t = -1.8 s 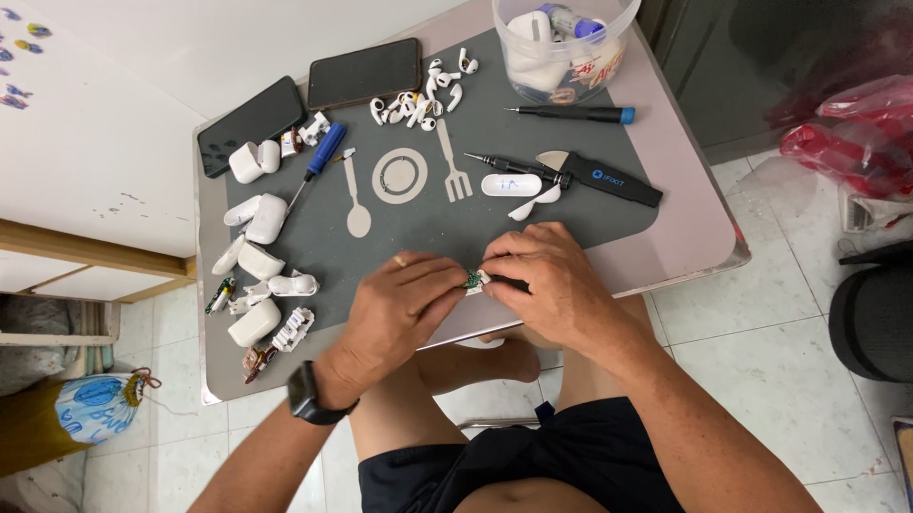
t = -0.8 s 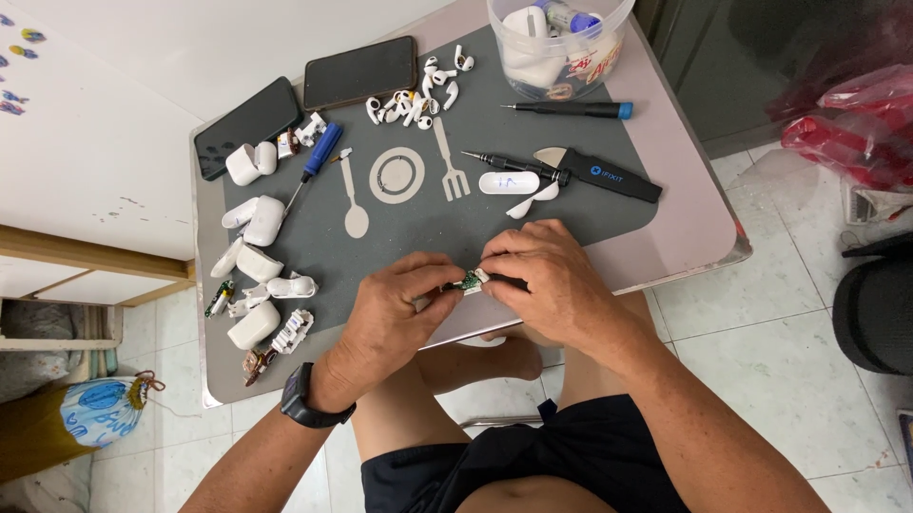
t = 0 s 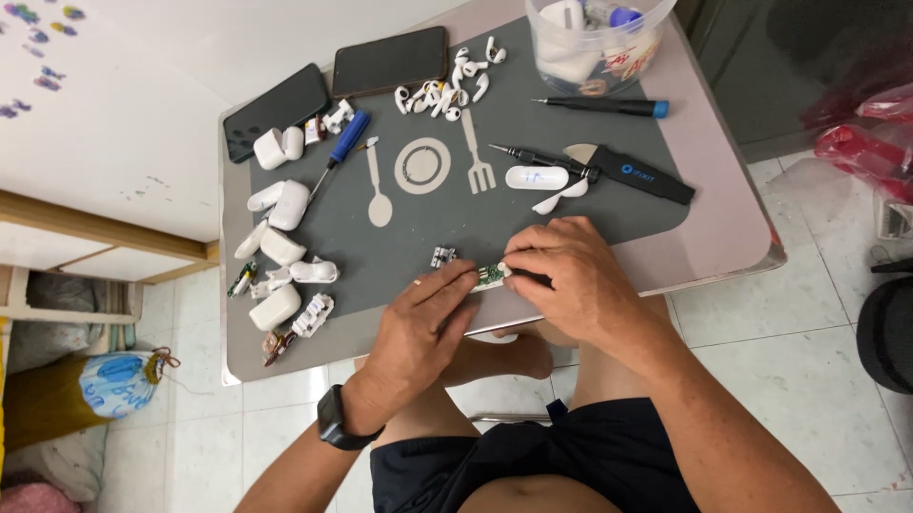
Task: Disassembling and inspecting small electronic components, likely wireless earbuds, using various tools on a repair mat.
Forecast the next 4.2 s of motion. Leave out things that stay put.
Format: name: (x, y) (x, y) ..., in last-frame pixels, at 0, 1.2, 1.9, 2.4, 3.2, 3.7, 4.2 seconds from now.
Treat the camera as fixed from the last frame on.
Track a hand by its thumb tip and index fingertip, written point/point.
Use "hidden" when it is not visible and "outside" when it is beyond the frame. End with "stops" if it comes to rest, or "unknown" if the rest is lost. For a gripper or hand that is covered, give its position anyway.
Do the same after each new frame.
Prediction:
white earbud case insert with green circuit board: (489, 275) (476, 273) stops
black precision screwdriver with silver rings: (546, 160) (546, 160) (536, 162) (508, 68) (481, 127) (463, 120) (462, 122)
white two-lobed lid liner: (559, 197) (559, 197) (559, 197) (505, 128) (496, 138) (514, 141) (514, 141)
left hand: (475, 305)/(482, 275) (471, 296)/(467, 276) (469, 284)/(462, 271) stops
right hand: (509, 281)/(502, 269) (508, 281)/(494, 282) (554, 161)/(558, 161) (500, 72)/(491, 71) (455, 133)/(470, 141) (444, 122)/(445, 100) (443, 125)/(444, 104)

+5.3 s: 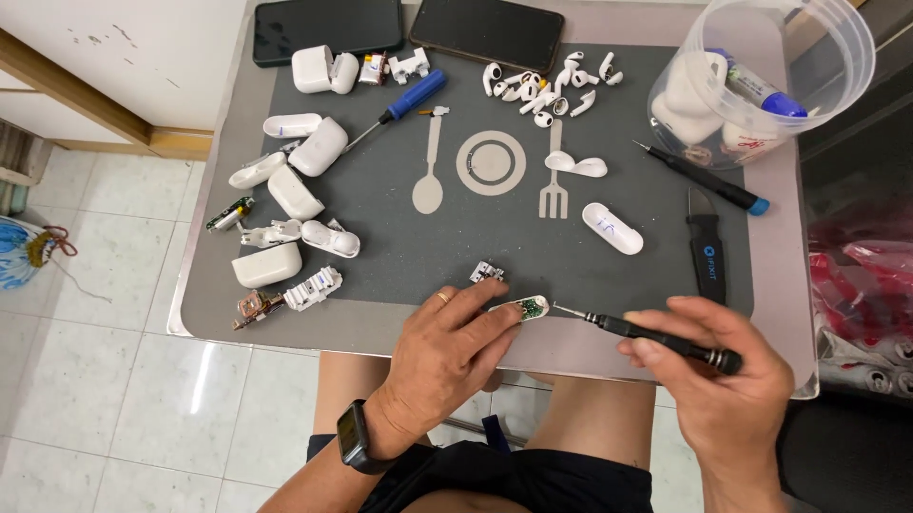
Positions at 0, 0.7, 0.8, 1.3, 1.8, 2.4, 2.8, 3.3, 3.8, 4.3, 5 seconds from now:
black precision screwdriver with silver rings: (649, 336) (632, 341) (632, 341) (629, 333) (629, 331) (627, 333) (626, 333) (632, 340) (630, 342) (630, 345) (571, 312)
left hand: (513, 319)/(516, 308) (515, 322)/(517, 311) (517, 322)/(516, 310) (516, 321)/(515, 313) (514, 319)/(516, 312) (515, 320)/(515, 311) (511, 328)/(537, 309) (512, 323)/(538, 303) (519, 322)/(529, 300) (519, 324)/(528, 302) (521, 329)/(536, 309)
right hand: (638, 346)/(667, 302) (618, 353)/(642, 312) (618, 353)/(643, 312) (628, 329)/(639, 313) (624, 328)/(635, 305) (622, 330)/(635, 306) (621, 334)/(633, 308) (629, 336)/(641, 315) (617, 339)/(635, 315) (617, 340)/(635, 315) (557, 312)/(526, 261)

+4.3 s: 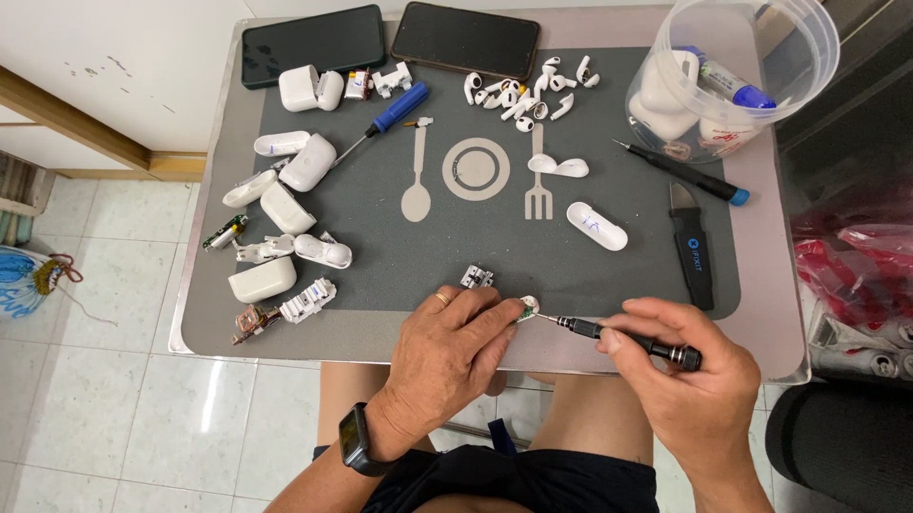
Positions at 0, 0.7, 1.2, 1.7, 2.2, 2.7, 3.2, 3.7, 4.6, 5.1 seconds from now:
black precision screwdriver with silver rings: (621, 338) (561, 309) (555, 298) (547, 306) hidden hidden hidden hidden hidden (570, 322)
right hand: (608, 334)/(623, 308) (547, 310)/(514, 261) (534, 311)/(566, 296) (544, 330)/(570, 294) (517, 314)/(592, 301) (528, 306)/(583, 309) (612, 309)/(550, 317) (592, 295)/(574, 320) (607, 298)/(576, 328) (695, 324)/(728, 350)

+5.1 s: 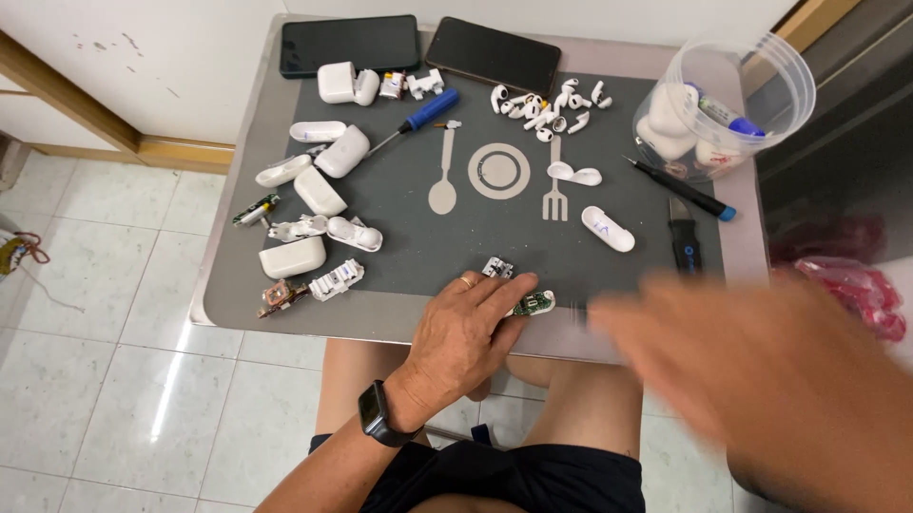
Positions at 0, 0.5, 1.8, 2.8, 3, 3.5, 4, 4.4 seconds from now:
white earbud case insert with green circuit board: (532, 304) (560, 324) (585, 353) (585, 359) (582, 355) (542, 317) (533, 313) (533, 313)
black precision screwdriver with silver rings: (588, 312) hidden (630, 349) (645, 326) (630, 320) (630, 310) (658, 267) (655, 268)
left hand: (519, 316)/(534, 283) (544, 340)/(535, 284) (573, 382)/(579, 337) (556, 354)/(580, 336) (566, 363)/(578, 345) (523, 327)/(526, 296) (493, 295)/(511, 270) (489, 284)/(489, 263)
right hand: (701, 315)/(728, 337) (784, 453)/(781, 499) (621, 350)/(594, 355) (593, 386)/(611, 337) (588, 379)/(599, 332) (660, 320)/(636, 295) (655, 275)/(660, 244) (642, 266)/(655, 251)

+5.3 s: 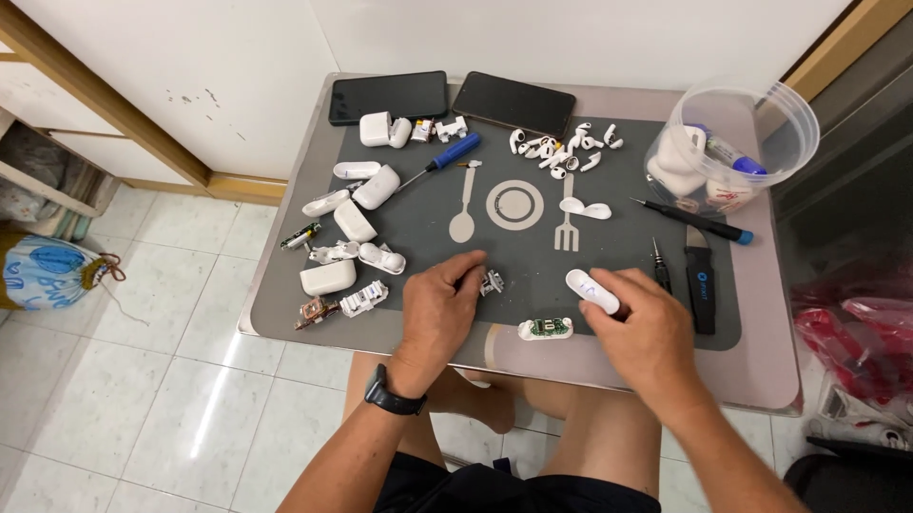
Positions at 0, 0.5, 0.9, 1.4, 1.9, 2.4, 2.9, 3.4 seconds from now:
small metal hinge piece: (491, 282) (503, 282) (509, 282) (517, 284) (590, 269) (622, 282) (632, 307) (648, 325)
white case lid with blue writing: (592, 291) (591, 294) (589, 292) (588, 291) (593, 302) (632, 289) (624, 318) (626, 329)
left hand: (478, 270)/(485, 254) (490, 288)/(502, 270) (475, 289)/(484, 286) (518, 291)/(513, 269) (587, 284)/(599, 262) (628, 295)/(636, 276) (615, 320)/(626, 291) (627, 335)/(628, 329)
right hand: (588, 305)/(592, 273) (584, 305)/(591, 275) (583, 304)/(589, 274) (584, 306)/(591, 275) (585, 320)/(614, 261) (623, 310)/(635, 275) (639, 330)/(625, 289) (638, 340)/(622, 298)

